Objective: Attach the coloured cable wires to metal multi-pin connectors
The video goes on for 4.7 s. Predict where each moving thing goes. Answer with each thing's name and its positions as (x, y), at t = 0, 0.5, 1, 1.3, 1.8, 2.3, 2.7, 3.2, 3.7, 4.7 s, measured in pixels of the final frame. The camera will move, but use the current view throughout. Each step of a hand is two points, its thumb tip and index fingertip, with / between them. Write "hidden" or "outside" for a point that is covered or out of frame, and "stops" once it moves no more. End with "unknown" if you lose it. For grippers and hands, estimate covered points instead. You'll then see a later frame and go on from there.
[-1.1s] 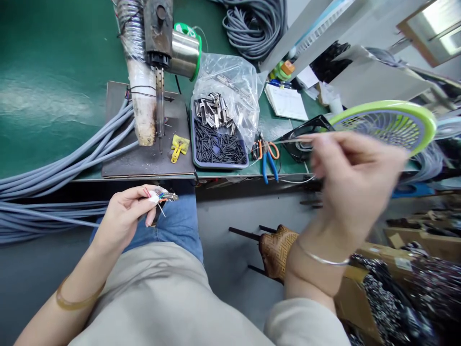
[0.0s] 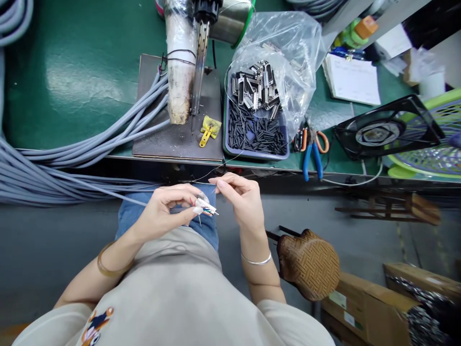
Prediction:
grey cable with coloured wire ends: (196, 206) (192, 200) (175, 183) (184, 197) (184, 200) (178, 195) (186, 201) (187, 214) (167, 198) (176, 158)
metal multi-pin connector: (207, 208) (201, 204) (183, 194) (188, 206) (184, 213) (180, 208) (186, 215) (184, 230) (165, 214) (184, 172)
thin silver solder wire: (205, 178) (202, 178) (211, 190) (215, 190) (230, 191) (231, 177) (223, 181) (225, 196) (270, 194) hidden
left hand: (204, 210)/(201, 214) (199, 204)/(196, 207) (187, 186)/(177, 189) (194, 198)/(195, 191) (193, 203)/(188, 204) (183, 194)/(185, 188) (192, 203)/(194, 200) (197, 219)/(193, 219) (177, 202)/(173, 205) (183, 157)/(183, 160)
right hand: (214, 181)/(209, 186) (201, 188)/(194, 187) (219, 188)/(215, 196) (221, 185)/(218, 195) (251, 190)/(248, 199) (291, 176)/(278, 186) (272, 174)/(260, 186) (240, 187)/(212, 181) (336, 170)/(350, 193) (190, 188)/(185, 189)

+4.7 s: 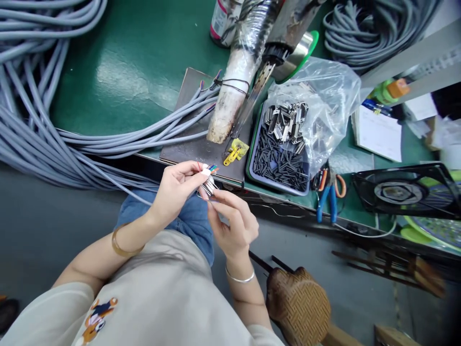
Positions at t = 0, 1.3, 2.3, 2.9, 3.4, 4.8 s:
grey cable with coloured wire ends: (205, 173) (209, 200) (206, 182) (208, 187) (204, 185) (201, 182)
metal multi-pin connector: (210, 188) (222, 192) (248, 180) (224, 177) (226, 184) (234, 175)
left hand: (214, 174)/(211, 176) (217, 204)/(213, 206) (219, 182)/(206, 187) (219, 188)/(212, 192) (214, 186)/(209, 190) (211, 184)/(198, 188)
right hand: (211, 205)/(208, 206) (230, 197)/(233, 203) (254, 185)/(257, 191) (222, 199)/(216, 196) (225, 204)/(223, 203) (236, 190)/(237, 190)

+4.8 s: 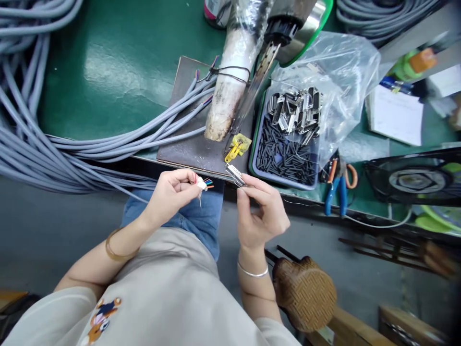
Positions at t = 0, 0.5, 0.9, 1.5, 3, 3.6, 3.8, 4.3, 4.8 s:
grey cable with coloured wire ends: (201, 184) (212, 167) (215, 167) (219, 160) (218, 160) (218, 155) (217, 159) (215, 168) (215, 160)
metal multi-pin connector: (236, 175) (232, 163) (237, 166) (234, 159) (229, 156) (232, 154) (229, 157) (226, 161) (226, 154)
thin silver solder wire: (295, 202) (229, 176) (302, 200) hidden hidden hidden hidden hidden hidden
left hand: (211, 186)/(198, 190) (219, 169)/(211, 174) (223, 168)/(215, 175) (226, 163)/(217, 169) (228, 161)/(216, 168) (226, 157)/(216, 163) (226, 163)/(216, 166) (221, 168)/(214, 169) (223, 162)/(213, 162)
right hand: (238, 190)/(239, 190) (234, 180)/(234, 184) (240, 180)/(242, 180) (236, 171)/(239, 175) (236, 168)/(237, 171) (233, 164)/(235, 165) (233, 168)/(235, 171) (235, 169)/(239, 172) (232, 167)/(234, 170)

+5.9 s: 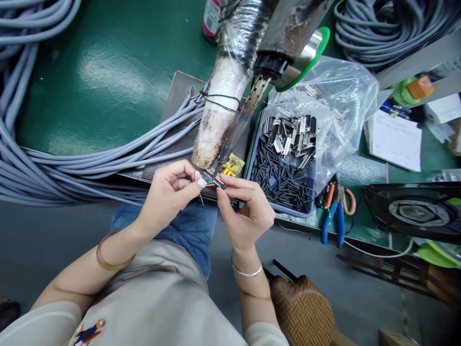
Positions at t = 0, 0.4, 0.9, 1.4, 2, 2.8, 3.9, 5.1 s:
left hand: (208, 185)/(196, 185) (208, 188)/(198, 187) (209, 197)/(198, 193) (215, 187)/(200, 186) (214, 186)/(199, 185) (210, 192)/(200, 190) (216, 194)/(201, 192) (220, 186)/(202, 185)
right hand: (219, 189)/(221, 194) (217, 194)/(218, 198) (236, 205)/(240, 202) (220, 190)/(221, 194) (218, 192)/(218, 196) (218, 194)/(217, 197) (269, 212)/(274, 204) (220, 190)/(220, 196)

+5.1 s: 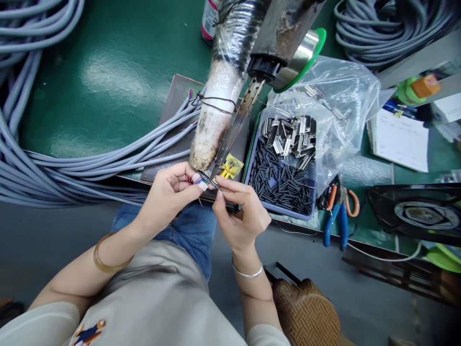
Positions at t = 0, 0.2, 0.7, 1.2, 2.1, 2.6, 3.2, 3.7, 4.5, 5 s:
grey cable with coloured wire ends: (201, 185) (201, 184) (200, 186) (201, 190) (200, 182) (200, 184) (198, 183) (200, 180) (200, 182) (199, 202)
metal multi-pin connector: (208, 179) (209, 178) (208, 180) (206, 181) (208, 177) (208, 179) (206, 177) (209, 176) (208, 179) (210, 197)
left hand: (217, 188)/(199, 186) (221, 187)/(199, 185) (219, 188)/(198, 186) (215, 194)/(200, 192) (210, 188)/(199, 185) (213, 190)/(199, 187) (213, 188)/(200, 187) (217, 184)/(198, 184) (214, 187)/(201, 187) (209, 206)/(203, 207)
right hand: (217, 192)/(217, 198) (217, 191)/(217, 198) (213, 194)/(214, 202) (215, 193)/(216, 199) (213, 189)/(214, 197) (213, 194)/(213, 201) (213, 190)/(211, 196) (210, 189)/(209, 192) (210, 192)/(211, 200) (221, 209)/(217, 207)

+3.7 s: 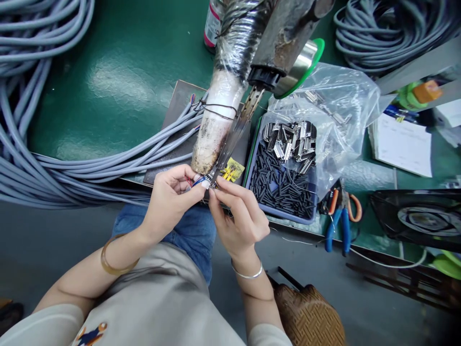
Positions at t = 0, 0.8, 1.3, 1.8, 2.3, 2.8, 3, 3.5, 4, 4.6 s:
grey cable with coloured wire ends: (202, 184) (202, 186) (201, 205) (197, 219) (194, 226) (196, 221) (197, 226) (192, 214) (192, 198) (197, 188)
metal multi-pin connector: (210, 180) (210, 183) (211, 200) (210, 215) (215, 218) (211, 214) (208, 217) (209, 210) (205, 192) (213, 183)
thin silver solder wire: (287, 239) (286, 237) hidden hidden hidden hidden hidden hidden (279, 252) (284, 248)
left hand: (219, 188)/(200, 188) (215, 191)/(203, 191) (211, 209)/(205, 210) (204, 225)/(203, 228) (203, 235)/(203, 220) (205, 231)/(201, 226) (209, 234)/(201, 231) (204, 220)/(196, 216) (201, 202)/(193, 201) (206, 189)/(198, 191)
right hand: (211, 193)/(211, 195) (212, 195)/(213, 204) (223, 212)/(218, 211) (229, 223)/(225, 227) (219, 224)/(214, 213) (223, 225)/(221, 209) (213, 231)/(209, 220) (266, 238)/(276, 236) (212, 208)/(210, 214) (216, 198)/(215, 202)

